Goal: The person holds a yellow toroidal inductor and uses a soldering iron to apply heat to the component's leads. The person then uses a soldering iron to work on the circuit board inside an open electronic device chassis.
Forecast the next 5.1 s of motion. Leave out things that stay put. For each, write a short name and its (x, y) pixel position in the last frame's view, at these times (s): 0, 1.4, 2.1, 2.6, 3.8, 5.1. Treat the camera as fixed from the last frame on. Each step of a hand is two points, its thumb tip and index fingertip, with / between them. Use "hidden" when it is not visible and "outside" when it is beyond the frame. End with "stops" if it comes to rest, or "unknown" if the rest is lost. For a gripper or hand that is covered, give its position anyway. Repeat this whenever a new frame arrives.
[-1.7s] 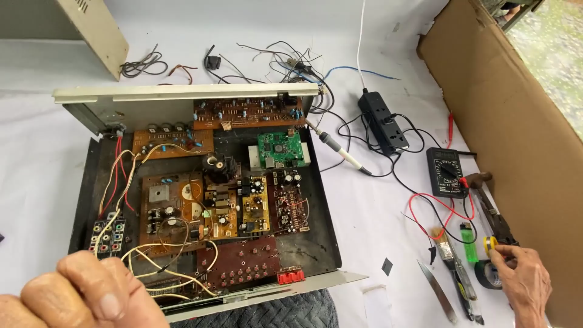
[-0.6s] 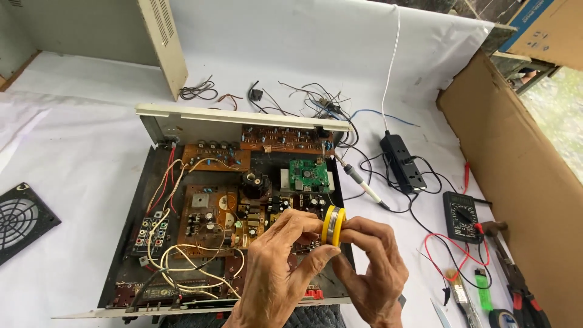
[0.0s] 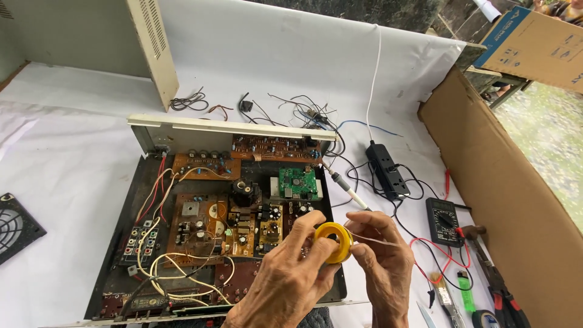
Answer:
yellow spool of solder wire: (332, 242) (331, 248) (321, 249) (316, 247) (294, 244) (314, 238)
left hand: (339, 261)/(331, 249) (330, 251)/(337, 235) (324, 256)/(328, 230) (323, 252)/(323, 225) (283, 233)/(290, 219) (305, 234)/(302, 218)
right hand: (353, 246)/(349, 217) (352, 241)/(350, 240) (349, 240)/(347, 238) (348, 239)/(347, 237) (326, 234)/(330, 233) (343, 228)/(346, 230)

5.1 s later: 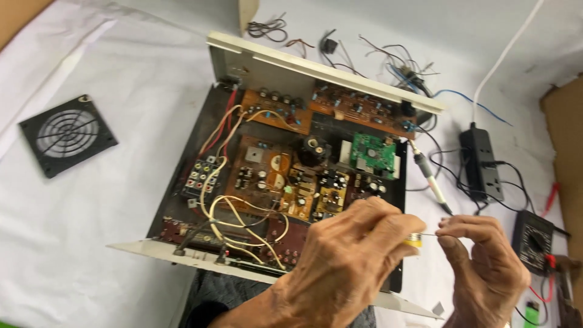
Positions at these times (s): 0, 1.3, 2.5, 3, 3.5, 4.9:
yellow spool of solder wire: (410, 240) (387, 215) (410, 235) (416, 240) (418, 248) (410, 234)
left hand: (419, 244)/(422, 223) (392, 221)/(395, 205) (421, 249)/(433, 232) (428, 257)/(434, 240) (434, 264)/(428, 244) (424, 253)/(418, 246)
right hand: (438, 232)/(443, 236) (473, 252)/(454, 225) (439, 264)/(439, 234) (462, 262)/(455, 258) (458, 262)/(458, 259) (469, 269)/(475, 266)

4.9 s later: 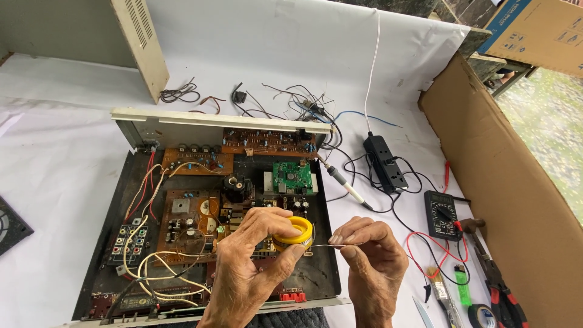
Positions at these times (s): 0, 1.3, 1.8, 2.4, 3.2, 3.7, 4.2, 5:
yellow spool of solder wire: (293, 232) (298, 243) (298, 247) (301, 247) (300, 244) (297, 240) (280, 230) (284, 230)
left hand: (304, 244)/(296, 240) (307, 258)/(299, 247) (308, 259)/(313, 238) (301, 248)/(307, 229) (298, 242)/(301, 231) (288, 236)/(297, 231) (281, 230)/(284, 224) (282, 230)/(284, 219)
right hand: (342, 246)/(349, 243) (347, 239)/(342, 238) (346, 237)/(344, 235) (344, 231)/(344, 232) (336, 228)/(338, 230) (335, 232)/(334, 231) (346, 228)/(347, 227) (320, 243)/(315, 243)

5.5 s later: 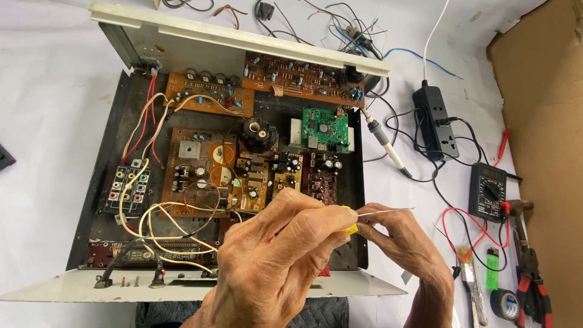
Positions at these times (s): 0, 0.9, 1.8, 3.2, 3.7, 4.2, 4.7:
yellow spool of solder wire: (346, 227) (351, 229) (349, 226) (352, 234) (335, 234) (319, 234) (303, 233)
left hand: (343, 229)/(352, 214) (345, 232)/(355, 217) (332, 225)/(354, 215) (337, 227)/(359, 229) (339, 231)/(365, 237) (337, 232)/(357, 229) (338, 229)/(357, 222)
right hand: (354, 227)/(346, 226) (344, 237)/(361, 248) (333, 241)/(360, 244) (341, 219)/(330, 204) (353, 206)/(342, 198) (344, 234)/(332, 221) (346, 237)/(334, 236)

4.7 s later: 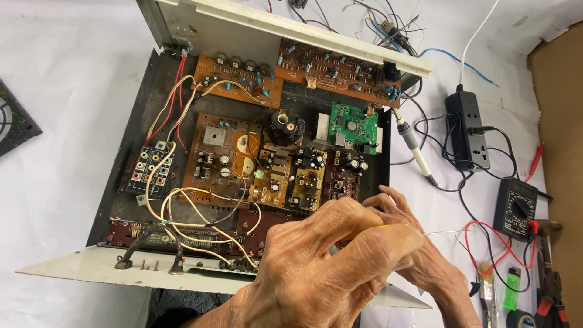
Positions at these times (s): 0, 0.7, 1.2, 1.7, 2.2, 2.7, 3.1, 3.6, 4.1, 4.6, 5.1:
yellow spool of solder wire: (351, 241) (386, 227) (382, 229) (383, 227) (387, 223) (378, 230) (379, 229) (384, 233) (384, 240) stops
left hand: (391, 241)/(417, 236) (394, 242)/(418, 231) (395, 234)/(411, 235) (376, 222)/(416, 232) (398, 273)/(422, 231) (381, 234)/(421, 235) (386, 242)/(423, 248) (398, 258)/(430, 246) (397, 254)/(437, 250) (394, 250)/(435, 254) (385, 248)/(432, 254)
right hand: (368, 241)/(354, 239) (360, 239)/(344, 212) (354, 275)/(335, 244) (350, 209)/(340, 194) (346, 208)/(336, 194) (343, 200)/(333, 186) (337, 230)/(322, 208) (344, 226)/(328, 205) (341, 226)/(333, 211) (346, 224)/(336, 212) (346, 222)/(339, 214)

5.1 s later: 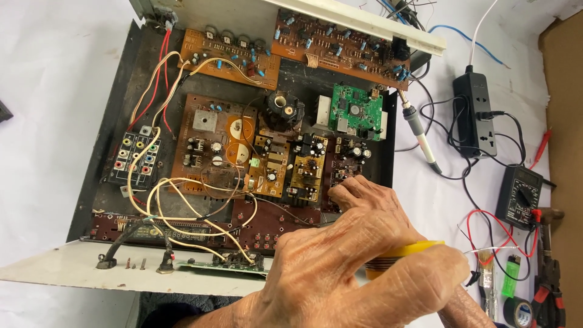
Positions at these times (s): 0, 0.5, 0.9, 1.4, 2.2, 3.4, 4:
yellow spool of solder wire: (401, 255) (402, 257) (401, 258) (403, 257) (405, 259) (418, 260) (422, 259)
right hand: (346, 212)/(339, 203) (349, 199)/(333, 192) (348, 216)/(332, 201) (345, 219)/(337, 205) (341, 202)/(332, 191) (348, 208)/(343, 210) (338, 211)/(336, 205)

